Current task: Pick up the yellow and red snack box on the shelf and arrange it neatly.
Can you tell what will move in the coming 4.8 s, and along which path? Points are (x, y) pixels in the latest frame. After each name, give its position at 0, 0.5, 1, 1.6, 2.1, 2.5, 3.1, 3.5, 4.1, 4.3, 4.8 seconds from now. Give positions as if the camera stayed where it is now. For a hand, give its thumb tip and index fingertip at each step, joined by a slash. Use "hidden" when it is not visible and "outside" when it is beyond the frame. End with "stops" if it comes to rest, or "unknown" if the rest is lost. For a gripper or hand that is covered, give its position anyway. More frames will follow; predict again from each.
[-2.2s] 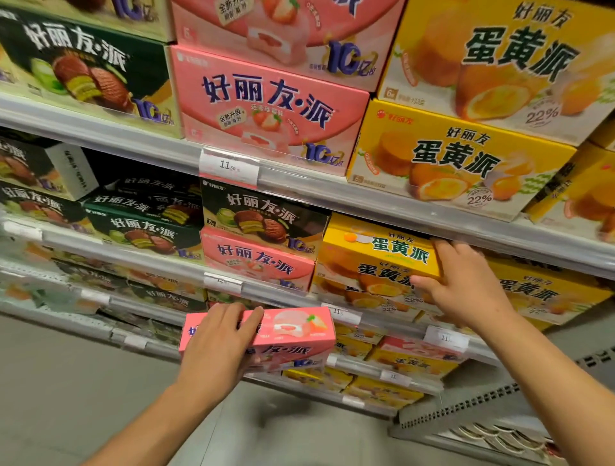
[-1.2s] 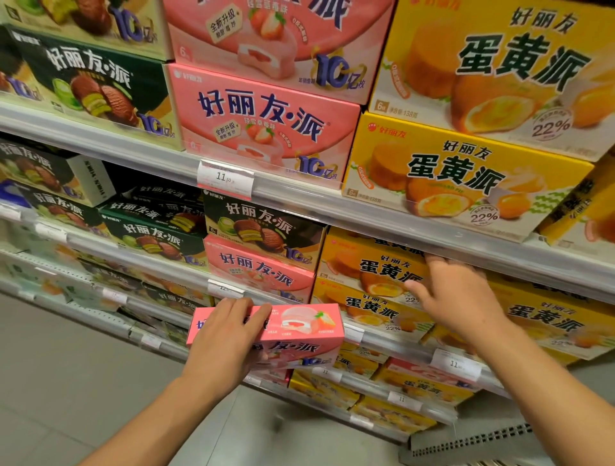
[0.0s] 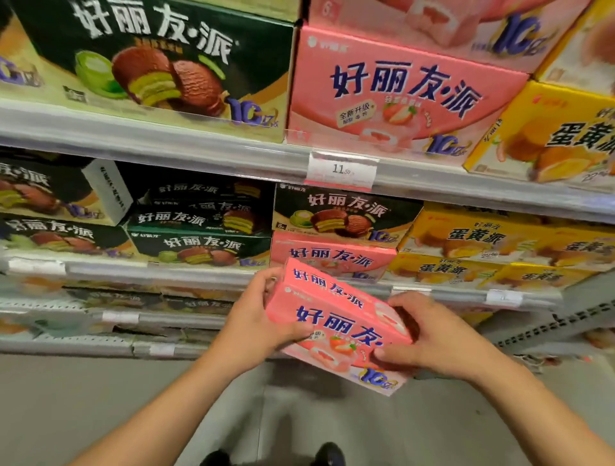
pink strawberry pie box: (338, 327) (371, 315) (368, 318) (348, 281) (299, 224) (324, 213) (329, 215) (344, 217) stops
green matcha pie box: (344, 215) (341, 216) (337, 222) (194, 319) (207, 329) (209, 337) (233, 323) (260, 314) (255, 297) (207, 271) (203, 222)
green matcha pie box: (53, 188) (53, 188) (53, 188) (53, 188) (53, 188) (53, 188) (53, 188) (53, 188) (53, 188) (53, 188) (10, 185)
left hand: (310, 333)/(291, 279) (290, 213)/(262, 188) (296, 226)/(270, 188) (130, 364)/(114, 306) (146, 372)/(123, 322) (145, 382)/(126, 329) (173, 362)/(155, 309) (204, 349)/(188, 297) (207, 330)/(194, 268) (131, 308)/(105, 232) (54, 204)/(44, 163)
right hand: (374, 357)/(376, 312) (395, 329)/(401, 288) (399, 339)/(402, 293) (383, 302)/(380, 248) (325, 234)/(336, 205) (354, 211)/(369, 211) (362, 215)/(373, 219) (334, 267)/(328, 226) (294, 302)/(287, 256) (243, 284)/(239, 239) (215, 231)/(215, 184)

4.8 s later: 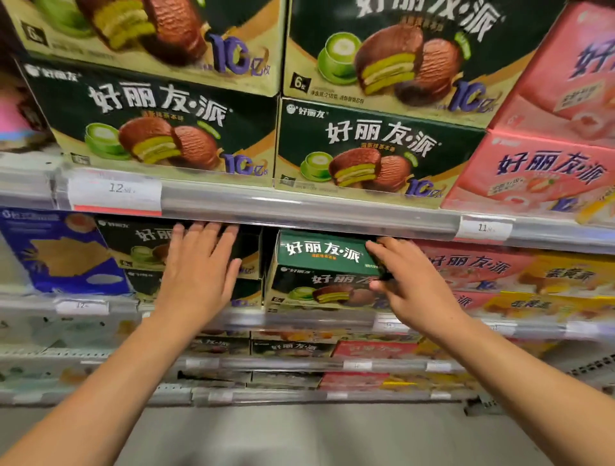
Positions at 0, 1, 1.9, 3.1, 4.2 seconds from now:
green matcha pie box: (327, 272) (342, 262) (333, 262) (305, 253) hidden
left hand: (232, 265)/(225, 230) (306, 263)/(299, 236) (314, 264)/(309, 240) (320, 393)/(309, 352) (269, 345)/(251, 330)
right hand: (371, 283)/(368, 242) (383, 267)/(409, 261) (432, 265)/(438, 246) (411, 379)/(406, 337) (324, 342)/(335, 338)

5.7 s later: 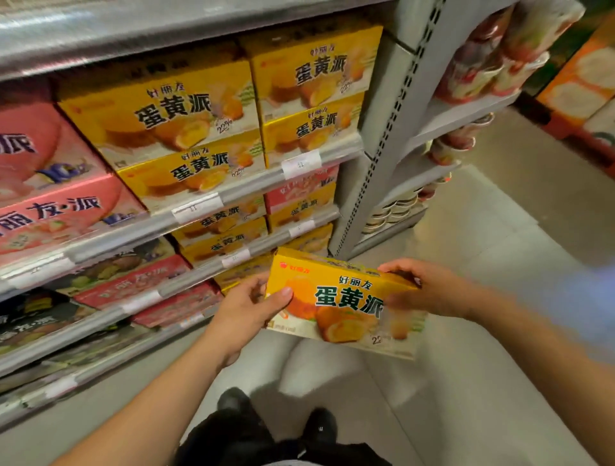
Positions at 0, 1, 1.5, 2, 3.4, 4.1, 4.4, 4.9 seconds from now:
yellow egg-yolk pie box: (346, 305) (373, 221) (379, 226) (363, 214) (296, 193) (304, 191) stops
pink strawberry pie box: (302, 187) (314, 181) (322, 183) (304, 236) (269, 269) (160, 321) (136, 313) (135, 309)
green matcha pie box: (111, 267) (111, 267) (111, 267) (111, 267) (111, 267) (111, 267) (118, 267) (135, 261)
left hand: (290, 292)/(288, 278) (297, 200)/(291, 196) (302, 192)/(287, 183) (295, 270)/(272, 250) (271, 314)/(243, 295) (179, 333)/(152, 302) (73, 302)/(44, 292) (65, 280)/(59, 286)
right hand: (384, 302)/(374, 275) (401, 210)/(390, 195) (409, 216)/(397, 200) (398, 212)/(387, 186) (319, 185)/(326, 189) (204, 319)/(192, 295) (187, 315)/(176, 285) (182, 315)/(177, 283)

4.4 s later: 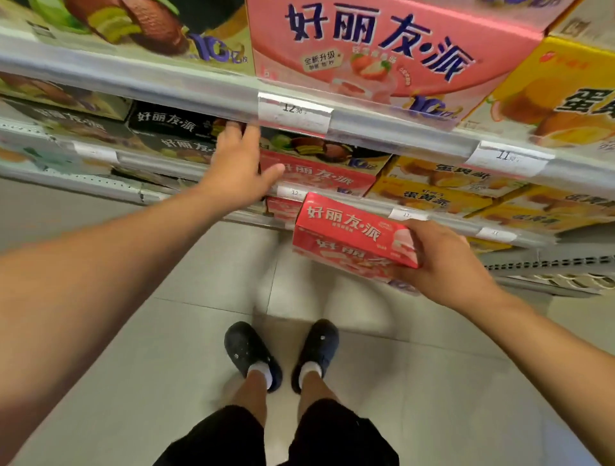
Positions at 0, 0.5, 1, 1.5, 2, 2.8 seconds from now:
pink strawberry pie box: (357, 240) (348, 228) (336, 213) (324, 197) (310, 157) (310, 145)
green matcha pie box: (322, 151) (330, 151) (247, 136) (221, 132) (204, 129) (205, 130)
left hand: (278, 166)/(254, 132) (270, 129)/(256, 129) (172, 124)/(185, 121) (222, 127)/(215, 113) (179, 114)/(188, 108) (182, 117)/(191, 109)
right hand: (386, 272)/(391, 227) (369, 261)/(382, 219) (353, 246)/(370, 208) (345, 231)/(362, 189) (343, 172)/(364, 169) (353, 144)/(360, 154)

